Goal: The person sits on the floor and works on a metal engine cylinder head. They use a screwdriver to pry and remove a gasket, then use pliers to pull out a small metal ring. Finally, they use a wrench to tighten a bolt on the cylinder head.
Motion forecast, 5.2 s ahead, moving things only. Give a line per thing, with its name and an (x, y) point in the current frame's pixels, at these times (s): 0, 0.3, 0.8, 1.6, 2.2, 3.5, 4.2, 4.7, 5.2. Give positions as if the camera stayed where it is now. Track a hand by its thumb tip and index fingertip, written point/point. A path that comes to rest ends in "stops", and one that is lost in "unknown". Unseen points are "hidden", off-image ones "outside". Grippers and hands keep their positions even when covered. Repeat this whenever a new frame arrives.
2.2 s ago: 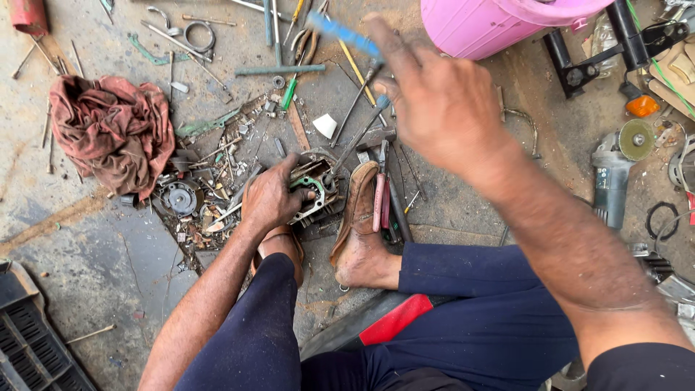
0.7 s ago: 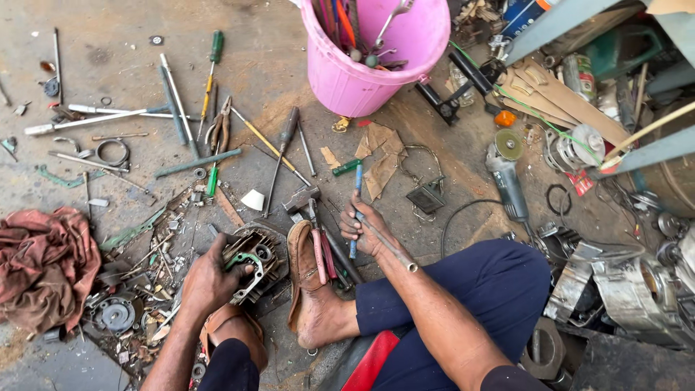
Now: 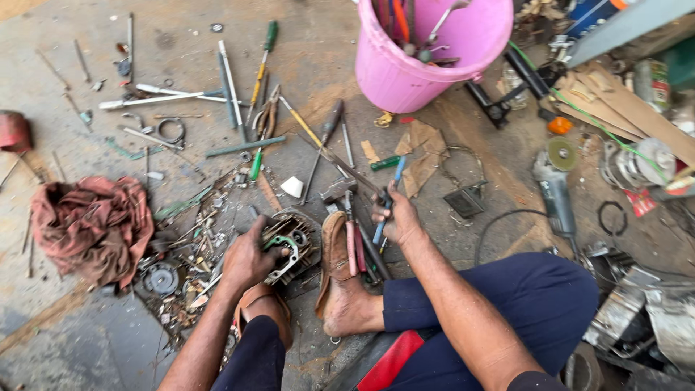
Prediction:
blue T-handle socket wrench: (367, 185) (340, 145) (330, 114) (307, 134) stops
teal T-handle socket wrench: (239, 122) (239, 122) (239, 122) (239, 122) (300, 109) (321, 196) (299, 181) (287, 189) (286, 191)
right hand: (393, 182)/(385, 190) (368, 153)/(362, 156) (347, 131)/(339, 130) (269, 148)/(258, 141) (325, 137)/(325, 130) (348, 194)/(342, 173) (311, 185)/(285, 149) (263, 187)/(286, 162) (277, 178)/(300, 166)

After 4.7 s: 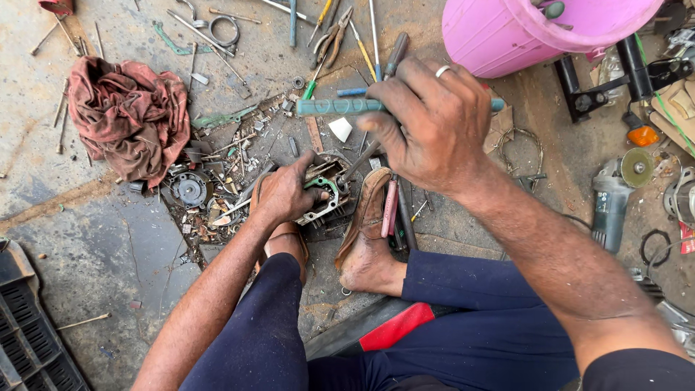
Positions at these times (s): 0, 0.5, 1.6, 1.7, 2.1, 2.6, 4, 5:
teal T-handle socket wrench: (382, 136) (382, 140) (386, 146) (404, 163) (409, 146) (425, 150) (392, 142) (399, 149)
left hand: (327, 197)/(316, 162) (324, 199)/(315, 166) (327, 202)/(333, 161) (324, 199)/(329, 162) (325, 201)/(327, 161) (329, 203)/(330, 165) (327, 204)/(327, 161) (314, 207)/(311, 170)
right hand: (352, 125)/(377, 99) (373, 119)/(393, 108) (376, 118)/(389, 130) (392, 160)/(397, 160) (412, 149)/(416, 151) (418, 155)/(457, 92) (414, 140)/(414, 131) (421, 158)/(419, 152)

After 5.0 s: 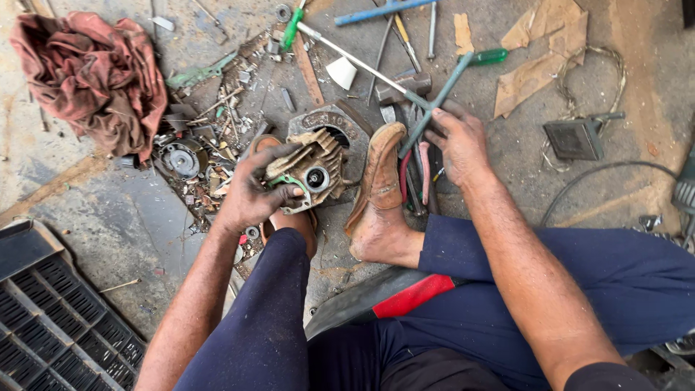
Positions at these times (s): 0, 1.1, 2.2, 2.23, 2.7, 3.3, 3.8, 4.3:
metal engine cylinder head: (307, 171) (312, 171) (313, 175) (314, 175) (321, 177) (322, 185) stops
teal T-handle socket wrench: (413, 98) (396, 104) stops
pliers with red and pink handles: (415, 165) (416, 160) (379, 229) (379, 229) (389, 243) (392, 247) (383, 252) (384, 253)
left hand: (303, 193)/(296, 148) (310, 176)/(301, 137) (317, 187)/(313, 140) (319, 189)/(316, 142) (329, 218)/(338, 178) (327, 228)/(346, 200) stops
right hand: (439, 112)/(438, 101) (416, 168)/(430, 160) (397, 270)/(370, 238) (397, 271)/(370, 238) (415, 282)/(389, 272) (413, 281)/(389, 271) (406, 293)/(381, 280) (393, 297)/(380, 279)

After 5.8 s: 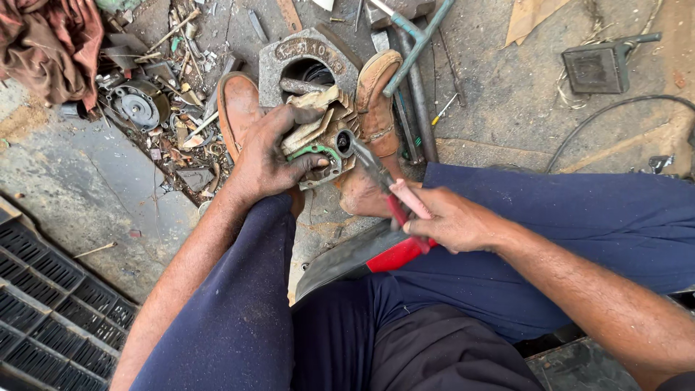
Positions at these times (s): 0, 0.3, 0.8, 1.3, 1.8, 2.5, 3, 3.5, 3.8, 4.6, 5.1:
metal engine cylinder head: (324, 137) (316, 136) (316, 135) (316, 137) (324, 134) (327, 129) (329, 136) (331, 138) (331, 138) (298, 121) (297, 120)
pliers with red and pink handles: (391, 187) (389, 153) (384, 136) (376, 135) (378, 134) (375, 124) (377, 126) (374, 164) (411, 145) (432, 121) (430, 122)
left hand: (326, 166)/(314, 117) (322, 159)/(311, 103) (323, 159)/(313, 106) (324, 160)/(314, 106) (325, 181)/(306, 92) (324, 166)/(311, 89) (306, 179)/(329, 103) (312, 170)/(325, 97) (305, 169)/(326, 96) (286, 164)/(283, 67) (284, 165)/(276, 67)
right hand: (409, 229)/(395, 216) (431, 179)/(416, 132) (421, 147)/(413, 100) (420, 136)/(416, 90) (420, 136)/(424, 98) (417, 130)/(423, 84) (411, 118)/(416, 76) (398, 175)/(422, 123) (456, 170)/(449, 119) (466, 151)/(466, 118) (463, 151)/(461, 114)

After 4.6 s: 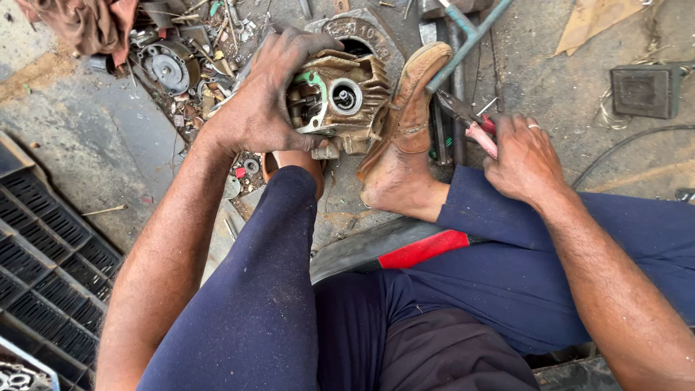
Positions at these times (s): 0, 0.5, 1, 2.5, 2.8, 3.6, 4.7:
metal engine cylinder head: (338, 101) (336, 100) (335, 104) hidden (340, 45) (372, 145) (356, 123)
teal T-handle socket wrench: (463, 24) (463, 24) (463, 24) (463, 24) (463, 24) (463, 24) (441, 23)
pliers with red and pink handles: (474, 122) (471, 123) (466, 124) hidden hidden (481, 154) (481, 154)
left hand: (316, 144)/(333, 42) (313, 145)/(327, 41) (316, 148)/(326, 46) (309, 100)/outside (308, 111)/(332, 7) (355, 173)/(384, 100) (350, 160)/(339, 70)
right hand: (494, 159)/(498, 126) (490, 159)/(493, 121) (480, 165)/(496, 127) unknown

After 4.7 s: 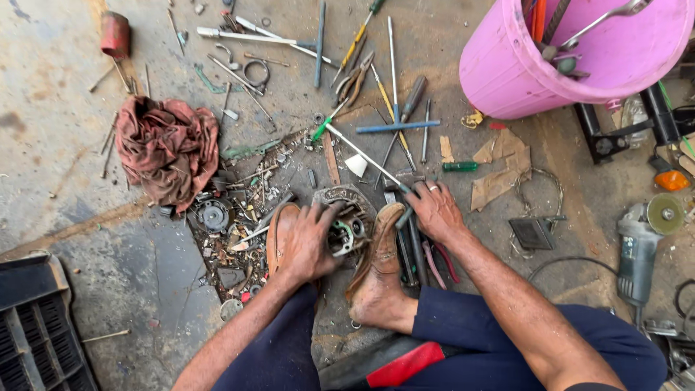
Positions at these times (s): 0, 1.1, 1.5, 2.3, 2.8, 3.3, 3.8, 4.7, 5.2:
teal T-handle socket wrench: (393, 179) (459, 220) (430, 220) (376, 197) (373, 192) (374, 190) (383, 200) (420, 182) (462, 125)
left hand: (345, 259)/(339, 201) (356, 260)/(355, 209) (355, 259)/(358, 220) (356, 258)/(360, 219) (357, 256)/(360, 218) (350, 261)/(349, 200) stops
right hand: (420, 209)/(408, 196) (526, 226)/(521, 212) (497, 224)/(501, 215) (428, 194)/(430, 150) (420, 189)/(417, 145) (408, 173)/(419, 148) (427, 176)/(416, 190) (444, 196)/(442, 106) (458, 150)/(450, 141)

